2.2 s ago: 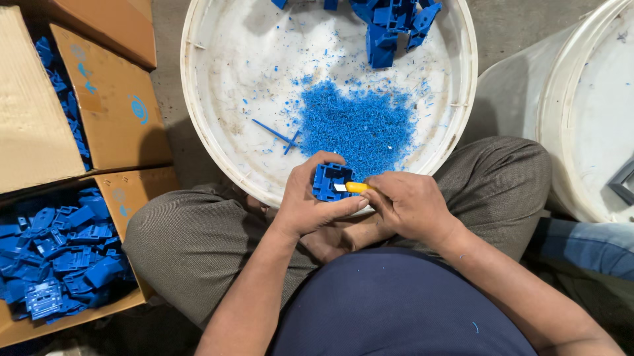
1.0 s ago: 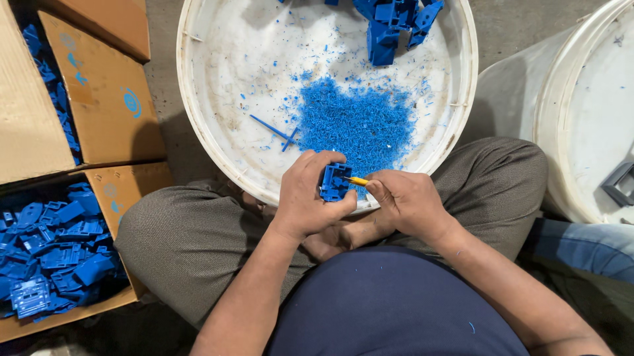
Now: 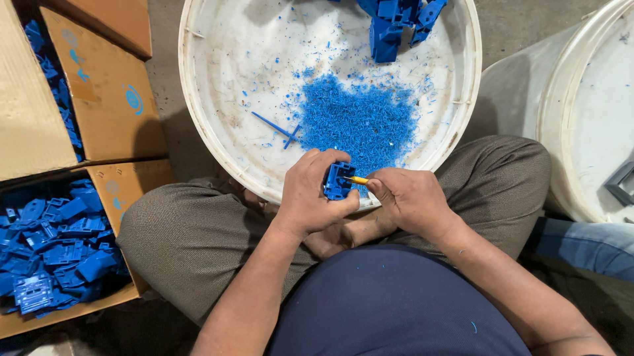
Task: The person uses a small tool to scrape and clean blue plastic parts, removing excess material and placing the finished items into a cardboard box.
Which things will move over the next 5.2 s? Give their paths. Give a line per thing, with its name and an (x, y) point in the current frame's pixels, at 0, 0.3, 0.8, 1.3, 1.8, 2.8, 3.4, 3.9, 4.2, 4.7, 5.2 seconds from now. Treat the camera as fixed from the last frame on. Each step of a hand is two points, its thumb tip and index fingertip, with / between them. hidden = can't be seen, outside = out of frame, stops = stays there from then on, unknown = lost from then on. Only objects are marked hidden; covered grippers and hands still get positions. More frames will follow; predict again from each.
left hand: (353, 190)/(348, 162) (354, 189)/(347, 161) (363, 194)/(346, 165) (354, 188)/(345, 162) (355, 189)/(347, 162) (362, 196)/(344, 164) (373, 192)/(343, 165) (374, 196)/(347, 163) (372, 189)/(345, 163) (363, 194)/(345, 163) (366, 198)/(345, 163)
right hand: (366, 182)/(370, 183) (366, 182)/(370, 180) (366, 187)/(364, 174) (366, 182)/(371, 180) (366, 182)/(370, 180) (362, 190)/(358, 173) (369, 178)/(366, 183) (364, 188)/(365, 192) (362, 187)/(360, 188) (366, 185)/(361, 172) (369, 188)/(359, 172)

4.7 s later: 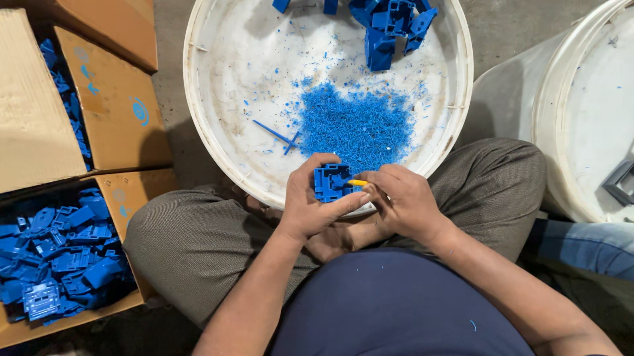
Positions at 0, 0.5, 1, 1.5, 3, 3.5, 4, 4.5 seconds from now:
blue plastic part: (332, 183) (336, 185) (336, 186) (337, 186) (360, 174) (349, 187) stops
yellow utility knife: (359, 183) (356, 185) (355, 185) (357, 186) (379, 177) (360, 195) (367, 188) (366, 191)
left hand: (362, 198)/(343, 168) (365, 202)/(344, 168) (366, 201)/(344, 171) (366, 200)/(345, 169) (375, 197)/(363, 168) (370, 207)/(361, 175) stops
right hand: (365, 189)/(360, 176) (368, 192)/(357, 176) (369, 194)/(358, 177) (370, 196)/(359, 175) (383, 188)/(381, 178) (369, 196)/(371, 201) (373, 195)/(372, 179) (371, 199)/(372, 181)

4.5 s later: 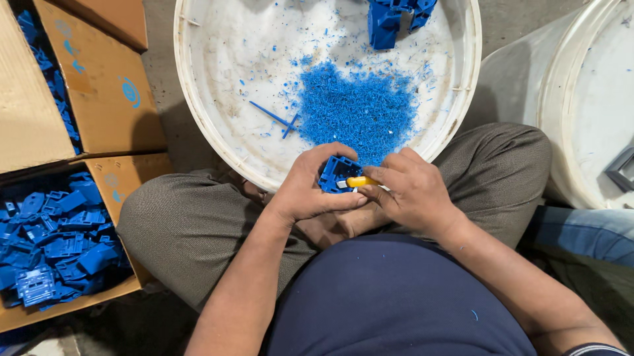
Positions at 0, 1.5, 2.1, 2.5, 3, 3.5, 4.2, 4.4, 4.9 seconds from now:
blue plastic part: (339, 175) (338, 176) (338, 178) (325, 160) (329, 162) (335, 175) stops
left hand: (360, 201)/(353, 163) (359, 206)/(354, 167) (359, 207)/(353, 165) (354, 192)/(341, 148) (353, 194)/(342, 150) (353, 203)/(351, 166) (354, 196)/(348, 160) stops
right hand: (364, 190)/(365, 171) (367, 193)/(363, 173) (366, 195)/(362, 175) (373, 187)/(366, 164) (372, 186)/(362, 167) (368, 189)/(364, 171) (368, 191)/(362, 172) (365, 186)/(361, 169) (366, 185)/(367, 184)

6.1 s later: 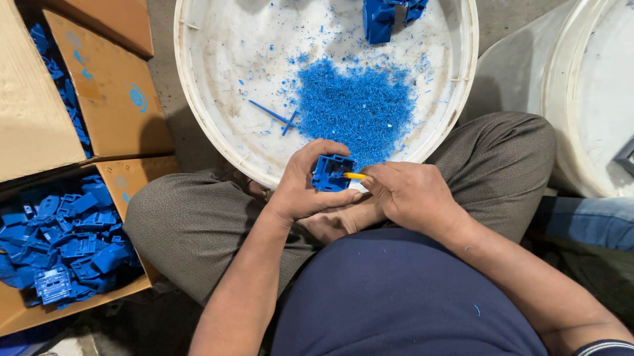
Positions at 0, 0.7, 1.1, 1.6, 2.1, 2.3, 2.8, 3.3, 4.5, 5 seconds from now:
blue plastic part: (333, 173) (331, 169) (321, 170) (324, 189) (340, 190) (341, 190) (338, 176) (345, 154) (343, 164) (355, 169)
yellow utility knife: (356, 176) (372, 164) (379, 159) (389, 160) (369, 187) (365, 185) (407, 166) (388, 128) (378, 125) (380, 127)
left hand: (355, 196)/(346, 156) (357, 198)/(342, 153) (349, 195)/(320, 159) (361, 211)/(324, 168) (371, 212)/(336, 164) (369, 211)/(337, 163) (369, 190)/(335, 149) (354, 171)/(333, 150) (325, 155)/(325, 139) (361, 175)/(351, 149)
right hand: (364, 179)/(369, 179) (379, 168)/(371, 174) (389, 165)/(376, 171) (396, 169)/(381, 165) (378, 193)/(372, 180) (374, 192)/(372, 181) (398, 180)/(392, 162) (373, 145)/(365, 136) (369, 141)/(363, 138) (370, 142)/(363, 143)

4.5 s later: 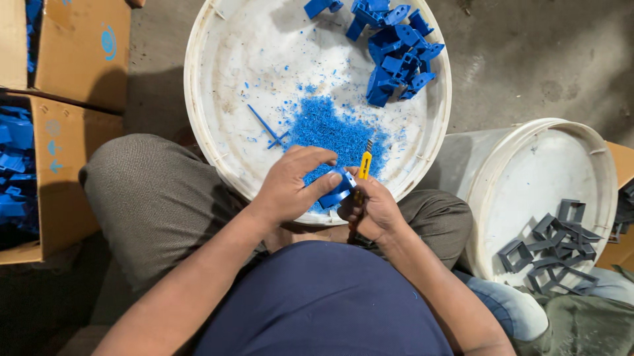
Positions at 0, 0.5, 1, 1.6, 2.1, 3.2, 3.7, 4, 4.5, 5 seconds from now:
blue plastic part: (334, 187) (339, 195) (339, 199) (314, 175) (315, 174) (306, 173) (318, 180) (318, 183) (314, 188) (310, 192)
yellow utility knife: (365, 166) (363, 168) (363, 167) (365, 168) (345, 178) (345, 187) (338, 193) (336, 195) stops
left hand: (337, 175)/(335, 162) (353, 202)/(352, 178) (354, 200)/(354, 179) (312, 181)/(310, 159) (312, 176)/(310, 161) (301, 187)/(308, 158) (306, 195)/(319, 161) (306, 194)/(320, 163) (304, 192)/(314, 170) (305, 186)/(314, 170)
right hand: (354, 176)/(348, 172) (351, 176)/(344, 175) (353, 176)/(345, 175) (358, 175)/(349, 163) (348, 182)/(346, 174) (346, 192)/(339, 183) (315, 214)/(332, 192) (313, 214)/(334, 195) (314, 213)/(341, 205) (314, 212)/(344, 203)

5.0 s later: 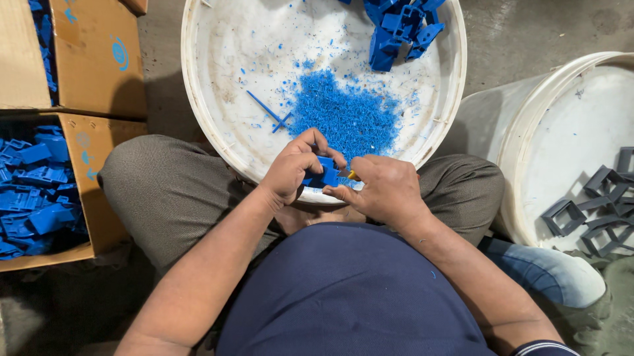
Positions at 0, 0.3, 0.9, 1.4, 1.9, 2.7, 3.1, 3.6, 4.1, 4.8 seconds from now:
blue plastic part: (322, 173) (323, 188) (323, 201) (322, 203) (320, 203) outside hidden hidden hidden hidden
yellow utility knife: (352, 175) (350, 183) (347, 194) (348, 193) (352, 194) (406, 151) (401, 154) (427, 91) outside (364, 146)
blue plastic part: outside outside outside outside outside outside outside outside outside (355, 106)
left hand: (316, 168)/(324, 151) (321, 175)/(332, 163) (328, 189)/(335, 181) (329, 190)/(335, 184) (327, 189)/(337, 182) outside outside (329, 144)/(321, 137) (342, 130)/(334, 120) (353, 101)/(352, 87)
right hand: (326, 192)/(357, 180) (326, 204)/(362, 187) (333, 213)/(359, 192) (334, 211)/(361, 191) (335, 210)/(364, 193) (404, 137)/(398, 135) (394, 140)/(389, 128) (405, 95)/(421, 76) outside (354, 149)/(352, 130)

